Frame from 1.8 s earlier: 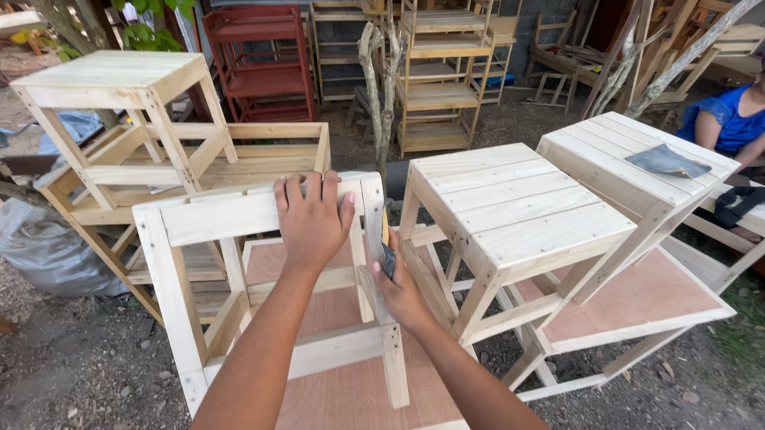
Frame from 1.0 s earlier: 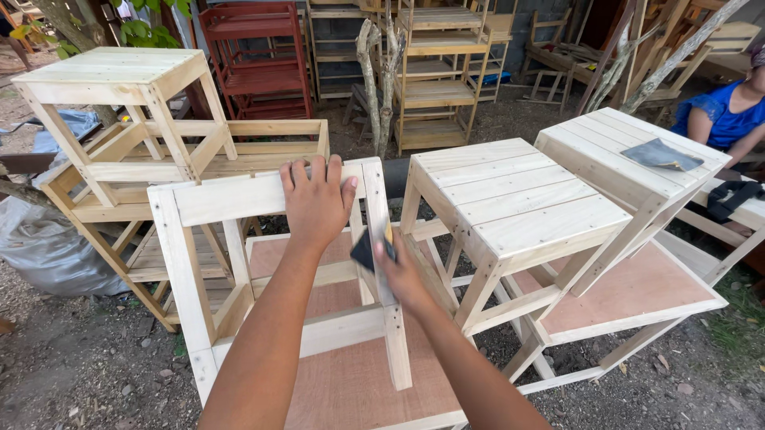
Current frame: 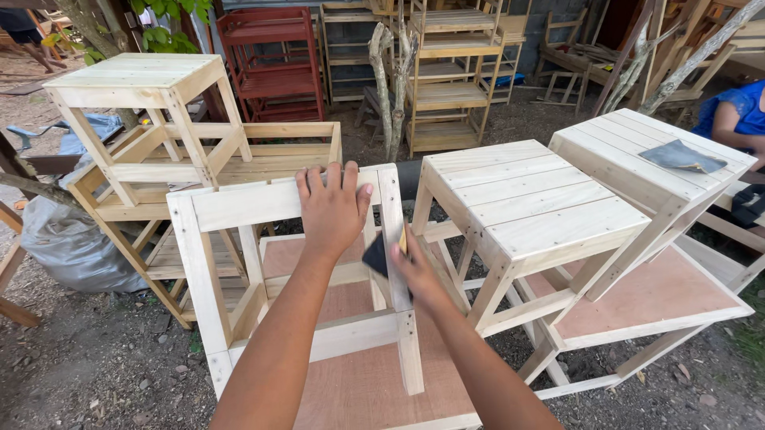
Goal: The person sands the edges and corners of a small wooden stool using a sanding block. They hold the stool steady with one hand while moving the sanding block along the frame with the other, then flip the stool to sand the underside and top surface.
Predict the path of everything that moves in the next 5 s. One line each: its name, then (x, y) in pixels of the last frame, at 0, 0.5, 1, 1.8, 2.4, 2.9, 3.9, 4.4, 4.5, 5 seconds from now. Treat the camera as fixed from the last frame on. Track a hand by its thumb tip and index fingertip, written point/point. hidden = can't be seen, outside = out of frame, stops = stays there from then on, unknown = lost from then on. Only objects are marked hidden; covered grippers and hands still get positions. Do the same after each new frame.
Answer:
folded gray and tan sandpaper: (386, 253) (387, 243) (393, 257) (405, 275) (399, 253) (394, 248) (410, 224) (406, 223) (409, 252) (409, 221)
left hand: (369, 186)/(350, 164) (369, 187)/(352, 165) (371, 186)/(354, 164) (377, 194)/(359, 170) (376, 187)/(358, 165) (376, 189)/(357, 166) (380, 195)/(359, 172) (376, 188)/(356, 164) (376, 191)/(357, 165) (382, 197)/(360, 172)
right hand: (394, 247)/(405, 225) (403, 234)/(404, 217) (420, 240)/(403, 222) (426, 267)/(404, 261) (428, 236)/(399, 234) (409, 234)/(393, 222) (402, 222)/(412, 193) (400, 217)/(408, 193) (403, 245)/(412, 218) (405, 211)/(411, 182)

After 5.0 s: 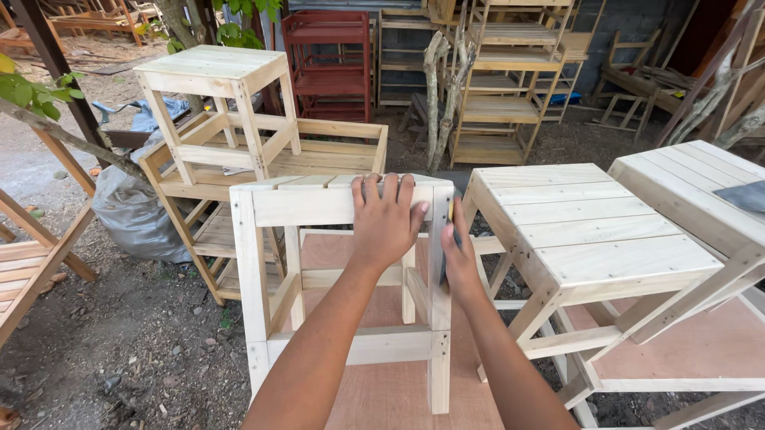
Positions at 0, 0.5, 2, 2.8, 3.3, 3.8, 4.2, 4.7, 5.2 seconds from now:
folded gray and tan sandpaper: (449, 232) (447, 235) (434, 327) (432, 221) (429, 200) (433, 281) (446, 211) (418, 239) (362, 256)
left hand: (426, 205)/(408, 178) (426, 205)/(407, 178) (418, 184)/(400, 160) (419, 188)/(401, 161) (419, 192)/(405, 169) (427, 197)/(410, 172) (424, 210)/(421, 170) (423, 223)/(404, 212) (367, 267)/(365, 251)
right hand: (448, 221)/(456, 193) (439, 231)/(455, 206) (416, 332)/(450, 292) (415, 234)/(447, 200) (413, 219)/(446, 179) (416, 293)/(450, 257) (425, 223)/(440, 191) (459, 210)/(448, 193) (444, 259)/(430, 266)

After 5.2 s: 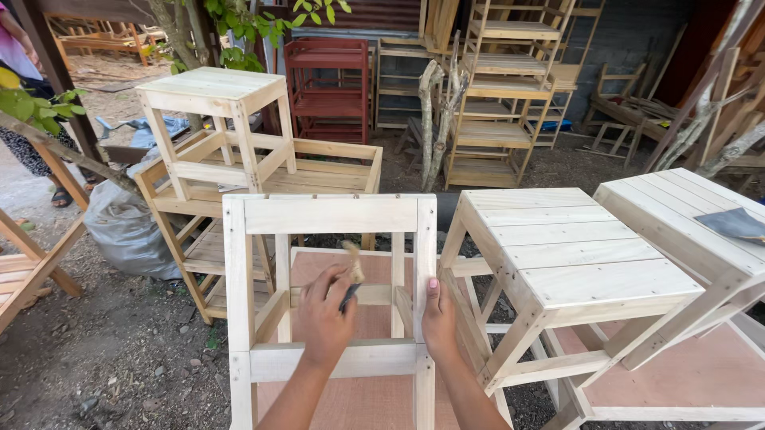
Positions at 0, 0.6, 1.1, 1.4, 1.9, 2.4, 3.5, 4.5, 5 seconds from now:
folded gray and tan sandpaper: (351, 275) (405, 267) (412, 291) (405, 272) (411, 305) (410, 305) (402, 267) (409, 308) (404, 321)
left hand: (356, 286)/(354, 269) (412, 268)/(418, 262) (416, 277)/(419, 272) (399, 263)/(412, 263) (408, 278)/(418, 279) (407, 274)/(416, 273) (393, 257)/(416, 268) (399, 275)/(419, 277) (400, 276)/(420, 286)
right hand: (434, 279)/(421, 286) (433, 289)/(438, 287) (432, 290)/(443, 278) (432, 301)/(452, 287) (431, 302)/(459, 288) (427, 295)/(460, 284) (425, 297)/(460, 287) (424, 302)/(465, 291) (422, 304)/(467, 296)

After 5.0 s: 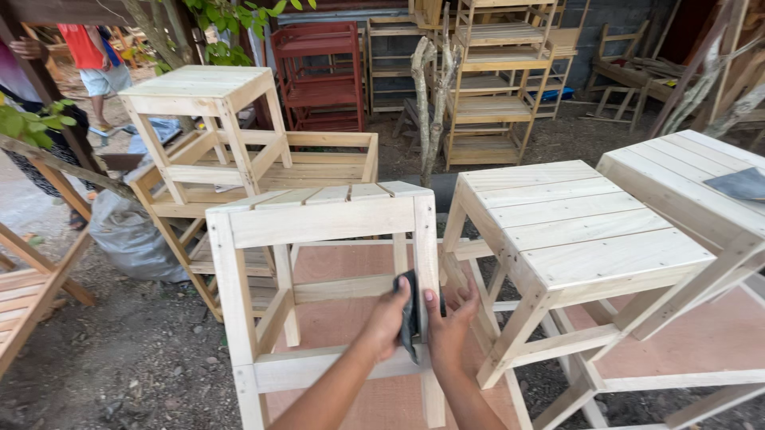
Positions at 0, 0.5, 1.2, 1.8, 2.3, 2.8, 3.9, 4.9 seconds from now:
small pale wooden stool: (331, 293) (336, 293) (334, 290) (331, 287) (331, 290) (331, 290) (321, 284) (312, 279)
folded gray and tan sandpaper: (410, 308) (411, 280) (412, 301) (405, 247) (411, 253) (416, 273) (414, 262) (404, 236)
left hand: (403, 264)/(424, 272) (407, 262)/(423, 274) (408, 267)/(420, 272) (402, 243)/(422, 252) (406, 243)/(424, 252) (418, 258)/(422, 271) (432, 262)/(402, 235) (415, 245)/(394, 224)
right hand: (426, 290)/(472, 278) (433, 290)/(467, 279) (429, 281)/(460, 268) (430, 276)/(456, 259) (429, 280)/(453, 263) (432, 279)/(451, 264) (429, 286)/(411, 279) (421, 281)/(410, 265)

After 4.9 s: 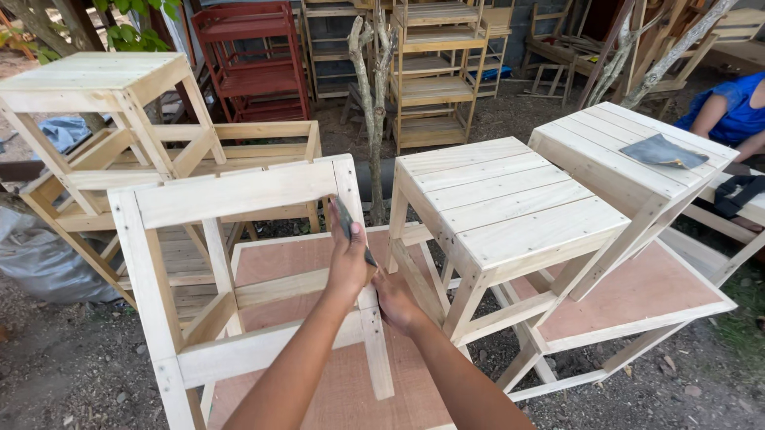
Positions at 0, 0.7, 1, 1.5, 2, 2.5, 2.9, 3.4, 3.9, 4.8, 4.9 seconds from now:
small pale wooden stool: (257, 282) (262, 289) (264, 291) (268, 294) (271, 291) (275, 294) (274, 291) (274, 293) (275, 291) (280, 280) (279, 278)
folded gray and tan sandpaper: (349, 227) (361, 264) (360, 266) (367, 274) (364, 259) (371, 241) (365, 248) (360, 238) (364, 251) (365, 253) (353, 256)
left hand: (360, 236)/(338, 215) (368, 250)/(343, 228) (372, 257)/(344, 233) (376, 257)/(350, 236) (374, 254)/(350, 234) (389, 258)/(357, 236) (385, 257)/(356, 237) (381, 254)/(353, 232) (382, 258)/(356, 234) (379, 257)/(356, 236) (353, 270)/(348, 262)
right hand: (372, 270)/(361, 255) (375, 280)/(362, 266) (378, 281)/(363, 274) (385, 285)/(370, 278) (386, 280)/(372, 272) (382, 296)/(379, 274) (388, 282)/(374, 272) (383, 284)/(368, 277) (386, 282)/(371, 275) (384, 268)/(365, 269) (383, 264)/(360, 271)

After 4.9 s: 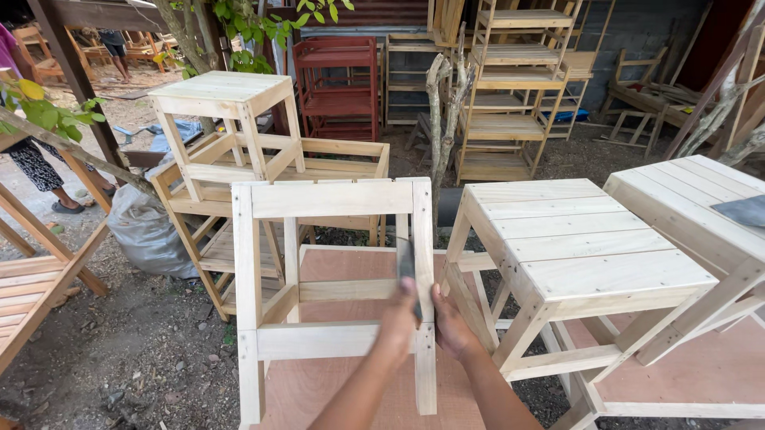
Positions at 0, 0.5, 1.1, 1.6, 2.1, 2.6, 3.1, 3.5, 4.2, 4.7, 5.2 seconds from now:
folded gray and tan sandpaper: (408, 272) (422, 265) (419, 281) (418, 254) (419, 253) (422, 280) (422, 285) (419, 269) (417, 238) (419, 268) (421, 294)
left hand: (407, 285)/(402, 278) (439, 299)/(431, 266) (445, 292)/(421, 263) (439, 279)/(418, 252) (438, 284)/(422, 257) (445, 295)/(427, 263) (444, 291)/(428, 261) (437, 283)/(420, 247) (442, 261)/(420, 232) (444, 277)/(424, 248) (441, 289)/(422, 263)
right hand: (435, 285)/(411, 289) (437, 292)/(421, 284) (429, 304)/(424, 279) (427, 299)/(433, 278) (434, 297)/(422, 282) (429, 298)/(434, 276) (436, 299)/(427, 280) (437, 299)/(426, 283) (439, 300)/(432, 281) (432, 302)/(435, 273) (431, 301)/(423, 277)

